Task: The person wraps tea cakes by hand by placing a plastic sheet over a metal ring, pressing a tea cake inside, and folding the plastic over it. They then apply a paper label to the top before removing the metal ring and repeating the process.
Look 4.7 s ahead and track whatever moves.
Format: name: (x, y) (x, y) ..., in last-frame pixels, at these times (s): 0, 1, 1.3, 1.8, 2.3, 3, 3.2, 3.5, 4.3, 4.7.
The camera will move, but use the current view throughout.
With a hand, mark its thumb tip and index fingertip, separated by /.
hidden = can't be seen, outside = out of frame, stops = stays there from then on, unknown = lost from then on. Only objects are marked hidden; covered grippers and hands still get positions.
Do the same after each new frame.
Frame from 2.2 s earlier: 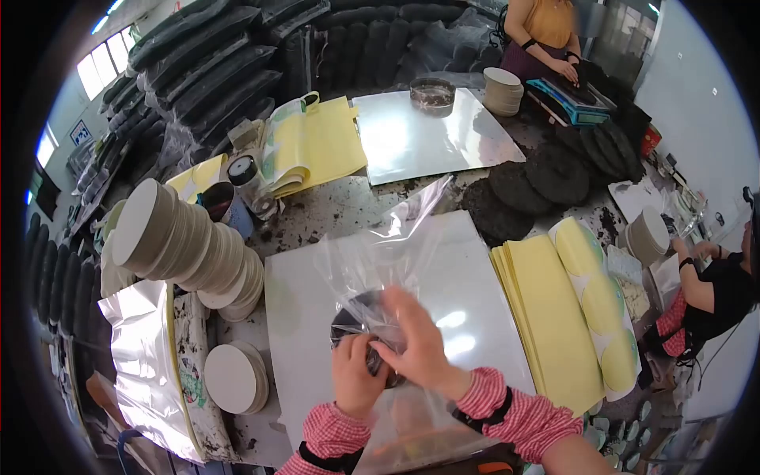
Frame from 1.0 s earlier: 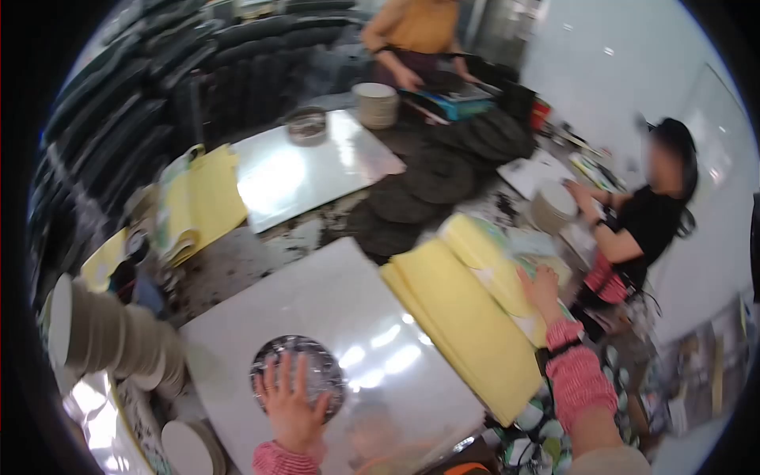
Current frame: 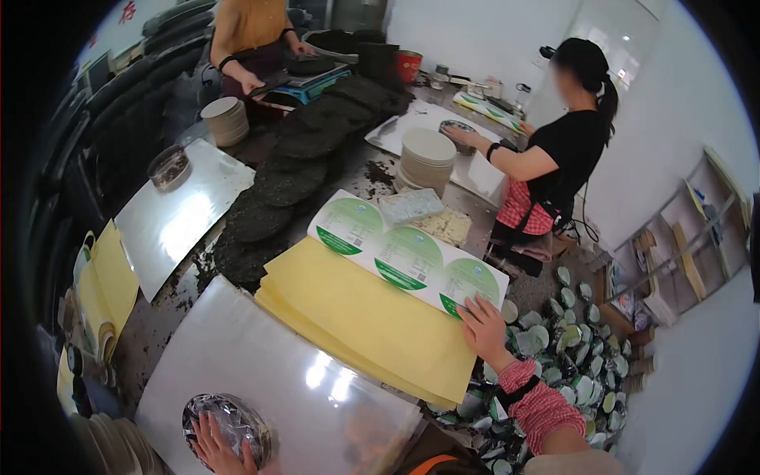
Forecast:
metal ring mold: (232, 433) (232, 433) (232, 433) (232, 433) (232, 433) outside outside outside outside (230, 444)
clear plastic sheet: hidden hidden hidden hidden hidden hidden hidden (253, 423) (258, 443) (252, 422)
round green paper label: (468, 287) (467, 292) (487, 149) (175, 457) (194, 452) hidden hidden hidden hidden hidden
left hand: (248, 439)/(208, 413) (245, 443)/(208, 417) (248, 441)/(200, 419) (252, 442)/(224, 418) (207, 456)/(190, 447) outside outside outside outside unknown
right hand: (464, 321)/(460, 307) (474, 311)/(474, 302) (476, 216)/(469, 198) (232, 460)/(198, 421) (233, 469)/(197, 448) outside outside outside outside unknown

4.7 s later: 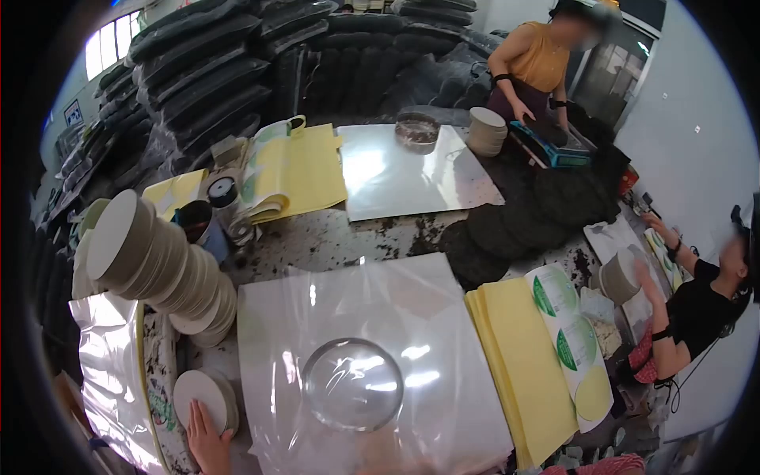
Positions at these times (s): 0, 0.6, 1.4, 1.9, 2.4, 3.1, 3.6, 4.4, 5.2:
dark round tea cake: (568, 197) (575, 196) (505, 216) (361, 379) (345, 387) (351, 387) (349, 384) (365, 396) (365, 396)
round cardboard disc: (199, 405) (201, 399) (360, 384) hidden hidden hidden hidden hidden hidden

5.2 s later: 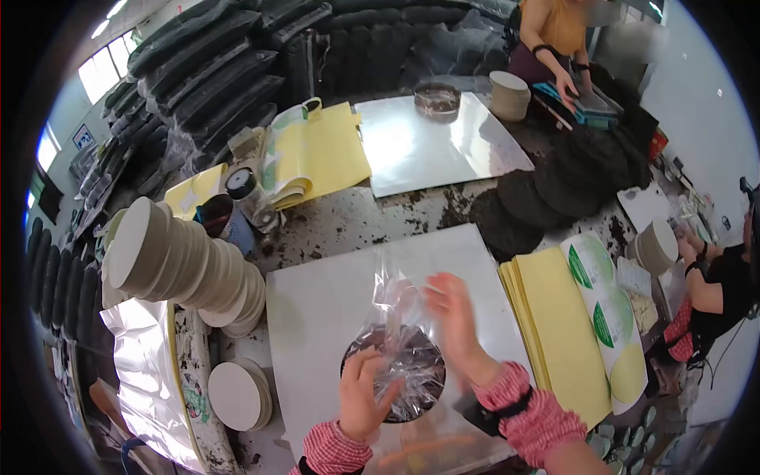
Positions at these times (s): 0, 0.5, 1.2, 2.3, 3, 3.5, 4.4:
metal ring mold: (393, 373) (393, 373) (393, 373) (393, 373) (393, 373) (417, 406) (370, 432)
clear plastic sheet: (395, 350) (402, 376) (404, 374) (399, 378) (399, 378) (399, 378) hidden
round green paper label: (613, 318) (613, 318) (613, 318) (555, 341) (396, 386) (379, 383) hidden
left hand: (401, 383)/(384, 362) (402, 387)/(392, 359) (427, 400)/(409, 357) (428, 399)/(409, 361) (354, 404)/(348, 375) (387, 435)/(370, 407) outside
right hand: (433, 309)/(434, 283) (399, 380)/(399, 374) (427, 357)/(429, 353) (587, 360)/(594, 331) (382, 420)/(365, 374) (389, 404)/(391, 353) (417, 463)/(416, 440)

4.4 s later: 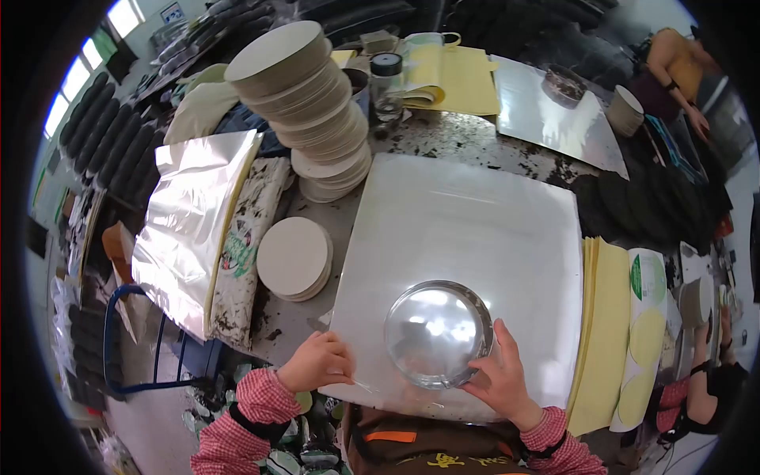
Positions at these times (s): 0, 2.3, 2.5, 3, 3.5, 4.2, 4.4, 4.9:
metal ring mold: (438, 334) (479, 284) stops
dark round tea cake: hidden (695, 201) (696, 196) (671, 186) (509, 262) (496, 254) (498, 260) (488, 269)
clear plastic sheet: (457, 285) (472, 282) stops
round cardboard disc: (292, 255) (292, 255) (292, 243) (479, 275) hidden hidden hidden hidden
left hand: (349, 384)/(344, 375) (310, 282)/(294, 253) (297, 270)/(303, 252) (487, 309)/(506, 274) (458, 294)/(469, 255) (463, 268)/(461, 233) (452, 261)/(458, 236) (455, 284)/(462, 248)
right hand: (459, 388)/(472, 361) (692, 210)/(692, 218) (697, 211)/(700, 215) (674, 210)/(675, 204) (560, 279)/(551, 267) (488, 302)/(495, 273) (479, 309)/(487, 248) (475, 298)/(480, 250)

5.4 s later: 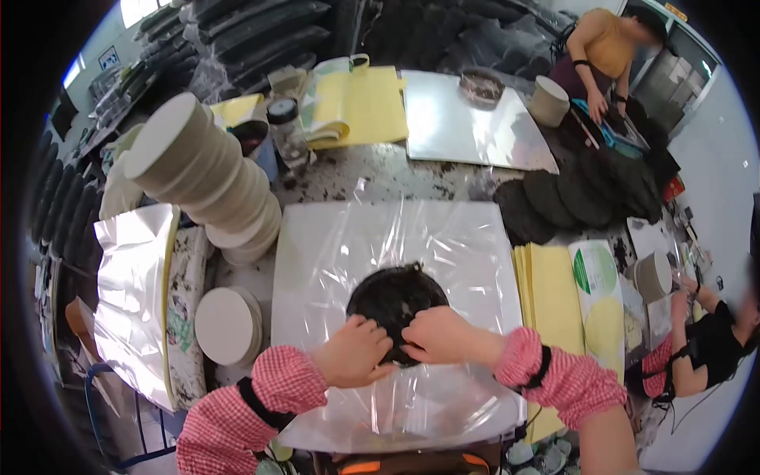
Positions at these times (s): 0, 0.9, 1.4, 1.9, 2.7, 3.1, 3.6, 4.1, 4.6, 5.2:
dark round tea cake: (398, 315) (404, 340) stops
clear plastic sheet: (398, 321) (401, 334) (415, 328) (404, 315) (407, 336) (412, 324) (412, 338) (410, 340) (403, 341) (403, 341)
left hand: (391, 368)/(381, 350) (379, 396)/(376, 349) (397, 367)/(387, 366) (406, 369)/(366, 303) (425, 361)/(419, 321) (421, 357)/(400, 313) (409, 354)/(409, 314) (415, 365)/(414, 312) (420, 367)/(414, 317) (415, 370)/(413, 318)
right hand: (407, 351)/(421, 342) (379, 380)/(368, 349) (534, 326)/(538, 297) (411, 362)/(404, 334) (406, 358)/(410, 346) (408, 359)/(411, 349) (420, 379)/(418, 356) (428, 341)/(426, 337) (580, 280)/(584, 276) (590, 263)/(593, 259)

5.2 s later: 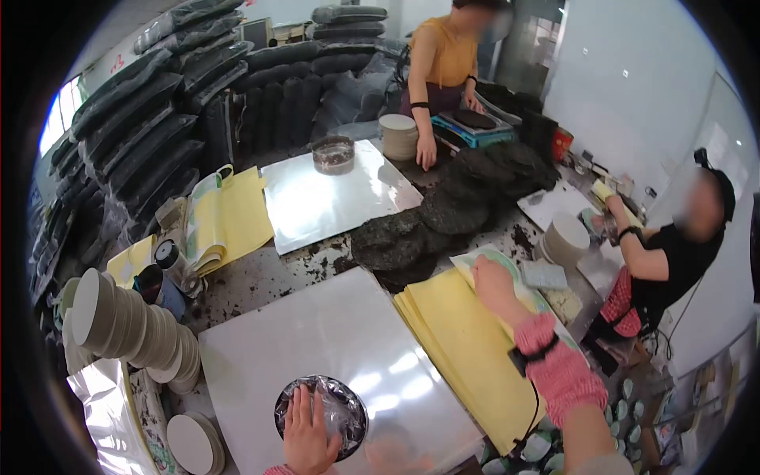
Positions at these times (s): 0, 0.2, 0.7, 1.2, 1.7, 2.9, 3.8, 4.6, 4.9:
metal ring mold: (322, 418) (322, 418) (322, 418) (322, 418) (352, 434) (311, 450) (301, 406) stops
clear plastic sheet: hidden hidden hidden hidden hidden (308, 413) (319, 394) stops
round green paper label: (496, 271) (354, 332) (314, 420) (317, 416) (301, 412) hidden hidden hidden hidden
round cardboard disc: (190, 444) (190, 444) (190, 444) (190, 444) (190, 444) (190, 444) (188, 440) (188, 443) (298, 404)
yellow label backing sheet: (528, 315) (507, 326) (466, 352) stops
left hand: (339, 437)/(315, 397) (337, 435)/(310, 396) (336, 432)/(323, 405) (308, 429)/(293, 404) (316, 449)/(306, 436) outside (218, 459)/(189, 438) (212, 456)/(194, 440) (305, 449)/(305, 433)
right hand: (475, 273)/(477, 269) (370, 375)/(365, 348) (332, 453)/(334, 423) (305, 441)/(281, 406) (317, 421)/(307, 386) outside/(354, 462) outside (430, 247)/(420, 221) (438, 221)/(431, 196)

